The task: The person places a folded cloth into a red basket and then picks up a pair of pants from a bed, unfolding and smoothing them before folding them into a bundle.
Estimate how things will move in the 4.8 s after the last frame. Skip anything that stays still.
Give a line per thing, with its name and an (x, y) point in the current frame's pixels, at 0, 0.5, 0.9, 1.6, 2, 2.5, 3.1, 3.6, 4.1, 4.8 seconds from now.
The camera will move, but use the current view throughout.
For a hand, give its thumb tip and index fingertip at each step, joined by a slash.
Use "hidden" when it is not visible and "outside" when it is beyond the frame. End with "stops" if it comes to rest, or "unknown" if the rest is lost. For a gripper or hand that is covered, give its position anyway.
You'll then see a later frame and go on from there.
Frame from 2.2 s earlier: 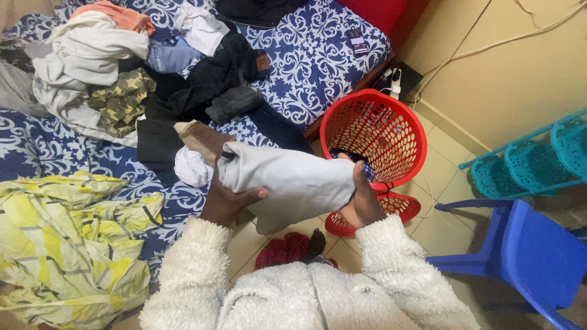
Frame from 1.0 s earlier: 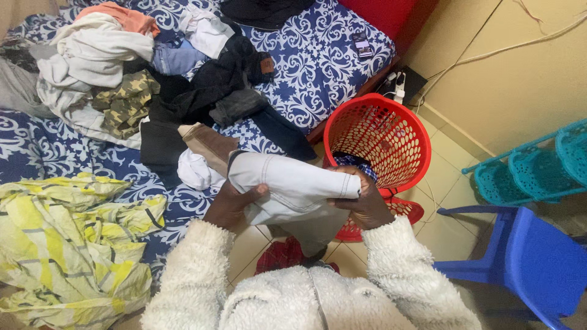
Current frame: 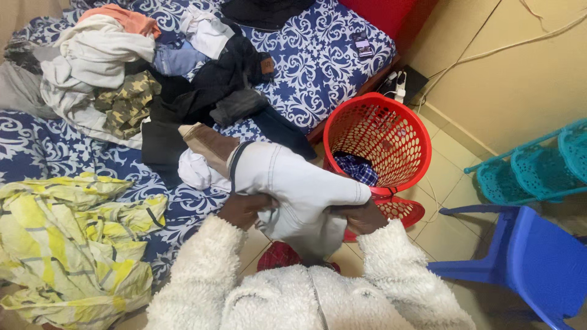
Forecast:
light grey pants: (297, 189) (299, 188) (297, 183) (290, 187) (294, 187) (286, 201) (280, 195) (275, 198) (301, 184) (315, 148)
left hand: (264, 204)/(277, 202) (268, 192)/(246, 150) (249, 165)/(250, 162) (227, 161)/(242, 173) (231, 157)/(228, 149) (225, 159)/(252, 171) (219, 150)/(228, 167) (211, 153)/(227, 167) (280, 166)/(270, 159) (320, 197)/(306, 149)
right hand: (330, 205)/(324, 182) (334, 192)/(334, 170) (335, 170)/(338, 159) (325, 189)/(331, 161) (325, 189)/(327, 165) (314, 216)/(314, 184) (322, 200)/(318, 180) (308, 215)/(301, 192) (317, 187)/(316, 171) (328, 185)/(317, 164)

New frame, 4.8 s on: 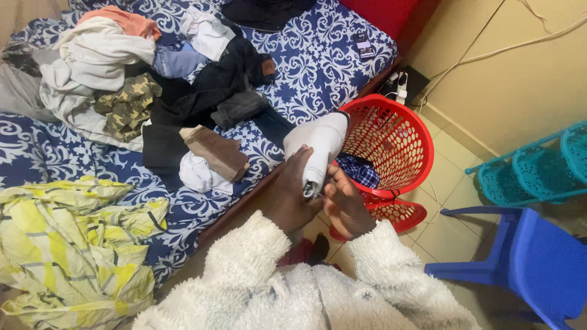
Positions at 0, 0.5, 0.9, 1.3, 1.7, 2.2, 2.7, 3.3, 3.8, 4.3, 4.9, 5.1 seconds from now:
light grey pants: (316, 148) (320, 152) (322, 158) (335, 160) (334, 155) (312, 164) (304, 179) (290, 183) (291, 190) (299, 185) stops
left hand: (322, 198)/(308, 149) (290, 188)/(297, 157) (294, 191)/(304, 172) (293, 206)/(313, 183) (275, 177)/(279, 186) (274, 179)/(274, 167) (268, 189)/(257, 161) (244, 168)/(243, 166) (244, 178)/(246, 173) (252, 178)/(250, 170) (260, 180)/(262, 182) (260, 182)/(260, 175)
right hand: (330, 185)/(319, 164) (348, 166)/(320, 169) (363, 152)/(332, 152) (342, 161)/(337, 149) (338, 167)/(350, 143) (380, 157)/(341, 141) (347, 181)/(336, 152) (324, 200)/(326, 171) (337, 171)/(322, 169) (344, 174)/(339, 164) (348, 183)/(343, 165) (348, 178)/(339, 167)

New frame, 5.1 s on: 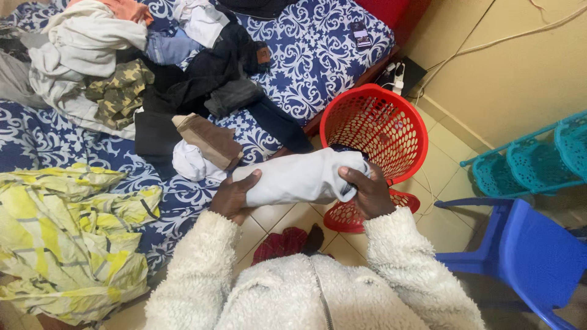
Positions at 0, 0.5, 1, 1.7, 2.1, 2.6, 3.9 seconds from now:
light grey pants: (299, 178) (289, 172) (288, 174) (288, 176) (288, 181) (285, 180) (282, 186)
left hand: (258, 172)/(258, 165) (249, 162)/(252, 161) (247, 162)/(248, 158) (248, 166)/(245, 165) (251, 169)/(247, 166) (255, 170)/(246, 164) (270, 175)/(258, 171)
right hand: (347, 170)/(338, 158) (339, 161)/(334, 160) (336, 164)/(339, 158) (325, 183)/(324, 159) (337, 168)/(326, 159) (348, 159)/(343, 165) (321, 169)/(320, 174)

